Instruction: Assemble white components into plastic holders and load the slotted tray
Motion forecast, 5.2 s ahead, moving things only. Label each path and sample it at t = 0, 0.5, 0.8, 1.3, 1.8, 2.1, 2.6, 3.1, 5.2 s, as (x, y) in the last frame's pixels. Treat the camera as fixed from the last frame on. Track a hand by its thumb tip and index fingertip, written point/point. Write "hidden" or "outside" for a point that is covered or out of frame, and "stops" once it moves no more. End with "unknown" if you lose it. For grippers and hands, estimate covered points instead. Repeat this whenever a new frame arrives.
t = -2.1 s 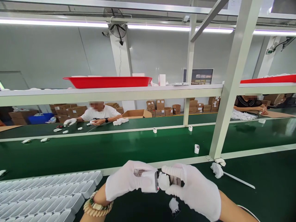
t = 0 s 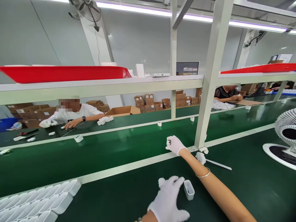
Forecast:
white plastic holder: (189, 189) (184, 194) (134, 200) (137, 217) outside outside outside outside (153, 145)
white component on a dark circuit board: hidden hidden (160, 200) (160, 200) outside outside outside outside hidden
left hand: (183, 218)/(181, 179) (185, 206)/(185, 182) (138, 200)/(132, 185) outside/(139, 205) outside/(139, 213) outside/(138, 220) outside outside outside/(153, 217)

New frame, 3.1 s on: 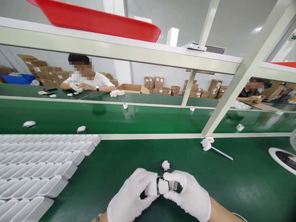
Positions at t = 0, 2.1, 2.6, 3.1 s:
white plastic holder: (153, 187) (167, 123) (165, 121) (165, 121)
white component on a dark circuit board: (82, 129) (82, 129) (82, 129) (101, 128)
right hand: (166, 194)/(166, 191) (165, 121)/(167, 120) (128, 133)/(127, 122) (127, 138)/(126, 140)

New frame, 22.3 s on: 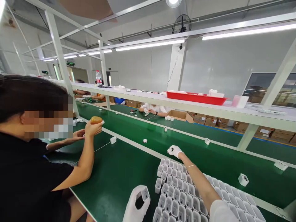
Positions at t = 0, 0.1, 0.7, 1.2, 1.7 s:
white plastic holder: (145, 194) (142, 195) outside outside outside
white component on a dark circuit board: (170, 150) (174, 150) outside outside outside
left hand: (147, 197)/(144, 189) (144, 196)/(139, 187) outside/(181, 206) outside/(186, 209) outside/(187, 213)
right hand: (167, 149)/(168, 149) (169, 148)/(170, 148) outside/(202, 219) outside outside

